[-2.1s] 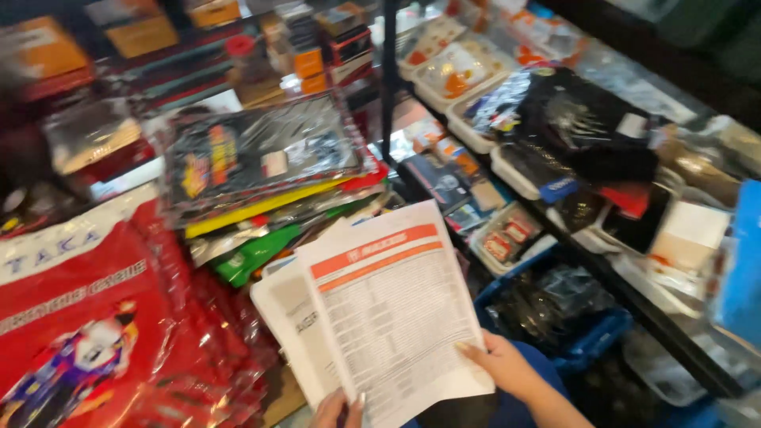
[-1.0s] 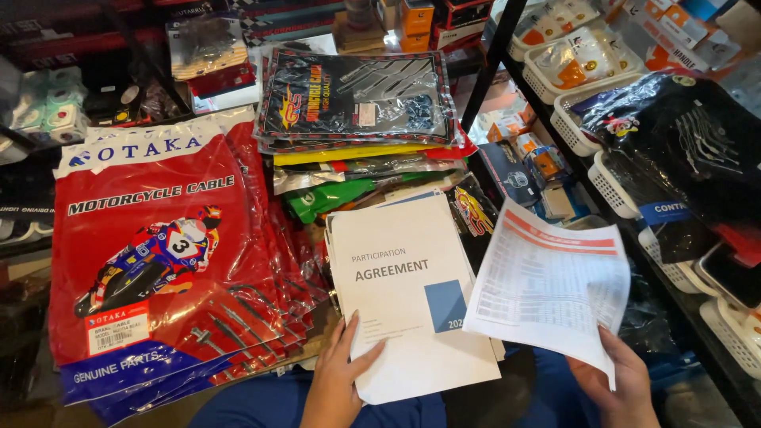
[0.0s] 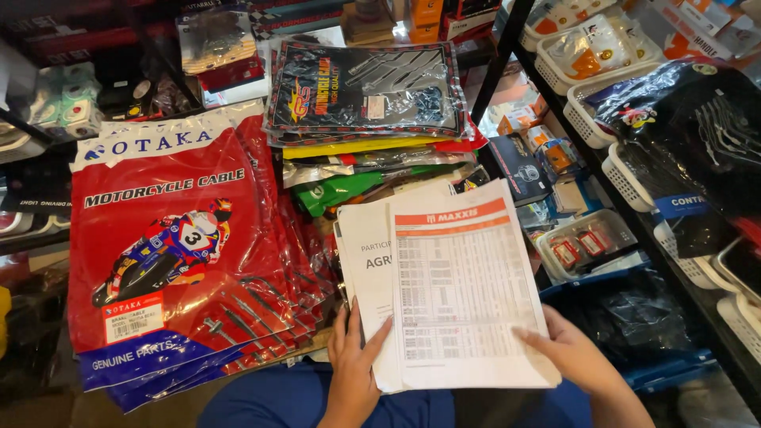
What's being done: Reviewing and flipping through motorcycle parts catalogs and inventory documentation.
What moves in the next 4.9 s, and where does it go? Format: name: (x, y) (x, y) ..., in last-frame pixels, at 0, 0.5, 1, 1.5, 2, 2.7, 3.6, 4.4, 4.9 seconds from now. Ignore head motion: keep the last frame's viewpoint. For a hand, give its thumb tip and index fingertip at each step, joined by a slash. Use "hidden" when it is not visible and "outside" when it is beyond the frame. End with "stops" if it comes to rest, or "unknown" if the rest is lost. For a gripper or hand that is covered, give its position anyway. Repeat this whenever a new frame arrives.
Maxxis price list sheets: (466, 289) (443, 284) (417, 288) (444, 302) (434, 295) (456, 299) (442, 298) (447, 300) (501, 282)
Participation Agreement cover sheet: (371, 291) (356, 280) hidden hidden hidden hidden hidden hidden hidden
left hand: (392, 353)/(393, 319) (382, 353)/(362, 311) (389, 353)/(345, 312) (398, 360)/(368, 312) (390, 358)/(366, 310) (390, 356)/(383, 345) (390, 353)/(389, 331) (397, 360)/(395, 336) (367, 349)/(364, 334)
right hand: (522, 334)/(518, 314) (499, 325)/(495, 298) (484, 331)/(483, 299) (479, 322)/(490, 288) (482, 322)/(493, 288) (488, 319)/(497, 288) (501, 330)/(501, 291) (506, 338)/(498, 320) (542, 333)/(530, 306)

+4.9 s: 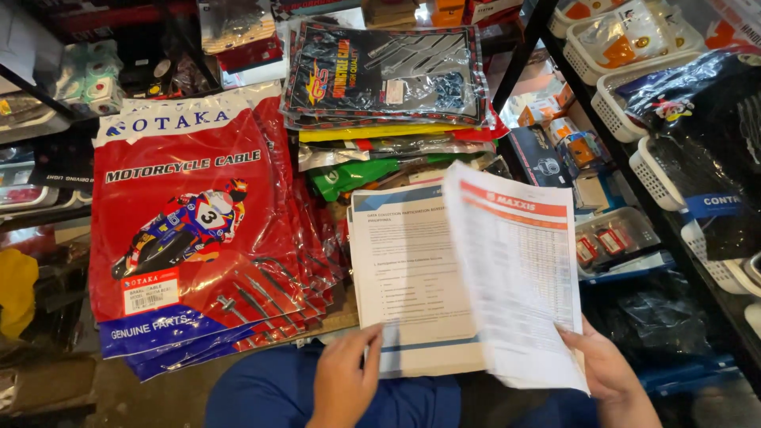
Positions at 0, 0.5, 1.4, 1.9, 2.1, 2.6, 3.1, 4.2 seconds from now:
Maxxis price list sheets: (521, 279) (562, 262) (557, 258) (553, 256) stops
left hand: (380, 344)/(379, 328) (369, 338)/(354, 304) (367, 334)/(365, 308) (368, 334)/(365, 309) stops
right hand: (562, 335)/(550, 305) (568, 343)/(561, 326) (572, 336)/(559, 313) stops

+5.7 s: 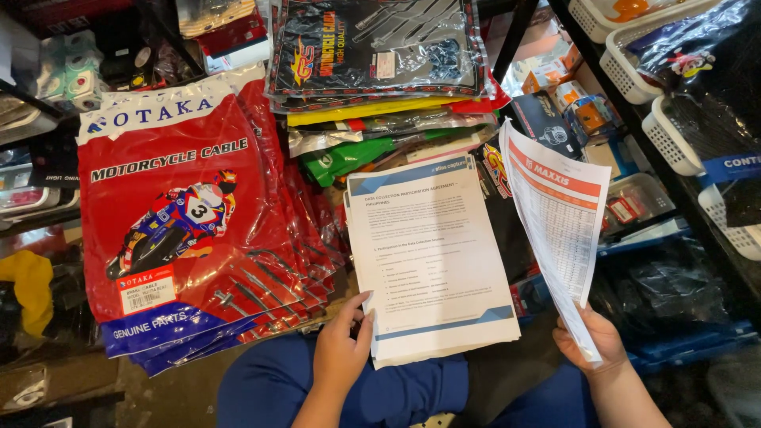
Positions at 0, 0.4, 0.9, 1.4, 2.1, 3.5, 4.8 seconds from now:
left hand: (370, 319)/(366, 294) (382, 322)/(364, 292) (409, 362)/(373, 285) (411, 353)/(376, 283) (407, 354)/(374, 282) (377, 332)/(399, 303) (371, 337)/(398, 307)

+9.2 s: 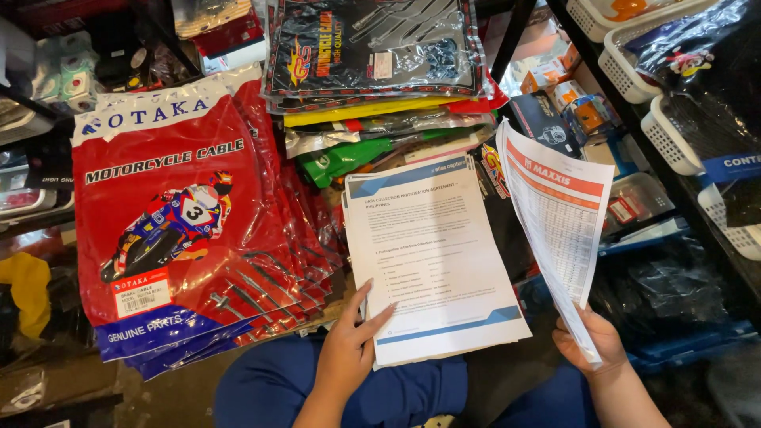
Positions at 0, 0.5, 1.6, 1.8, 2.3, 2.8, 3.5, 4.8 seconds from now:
left hand: (367, 336)/(395, 306) (370, 335)/(396, 312) (371, 328)/(377, 300) (372, 330)/(373, 318) (375, 331)/(378, 323) (374, 333)/(379, 321) (372, 331)/(379, 317) (379, 337)/(382, 324)

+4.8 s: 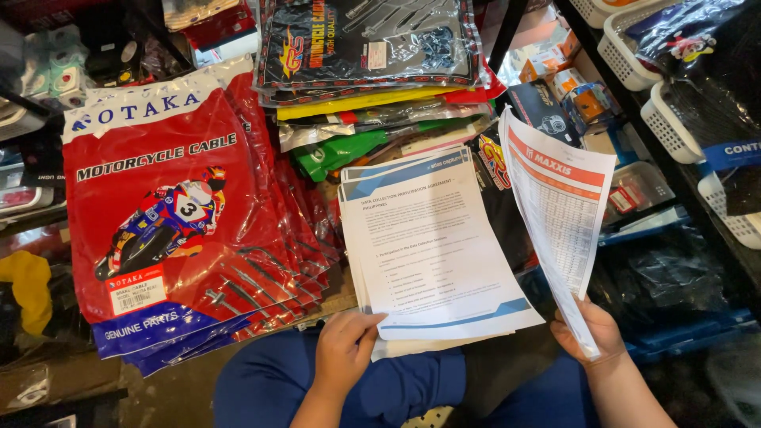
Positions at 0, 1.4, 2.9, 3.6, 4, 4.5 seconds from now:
Maxxis price list sheets: (559, 216) (475, 268) (544, 235) (545, 236) (549, 234) (548, 228)
agreement pages with blue borders: (433, 247) (378, 268) (420, 252) (434, 256) stops
left hand: (378, 330)/(382, 318) (376, 325)/(380, 312) (377, 325)/(344, 292) (374, 316)/(370, 326) (374, 312)/(370, 323) (383, 321)/(360, 279)
right hand: (575, 298)/(561, 279) (527, 318)/(525, 291) (577, 302)/(559, 264) (583, 298)/(558, 268) stops

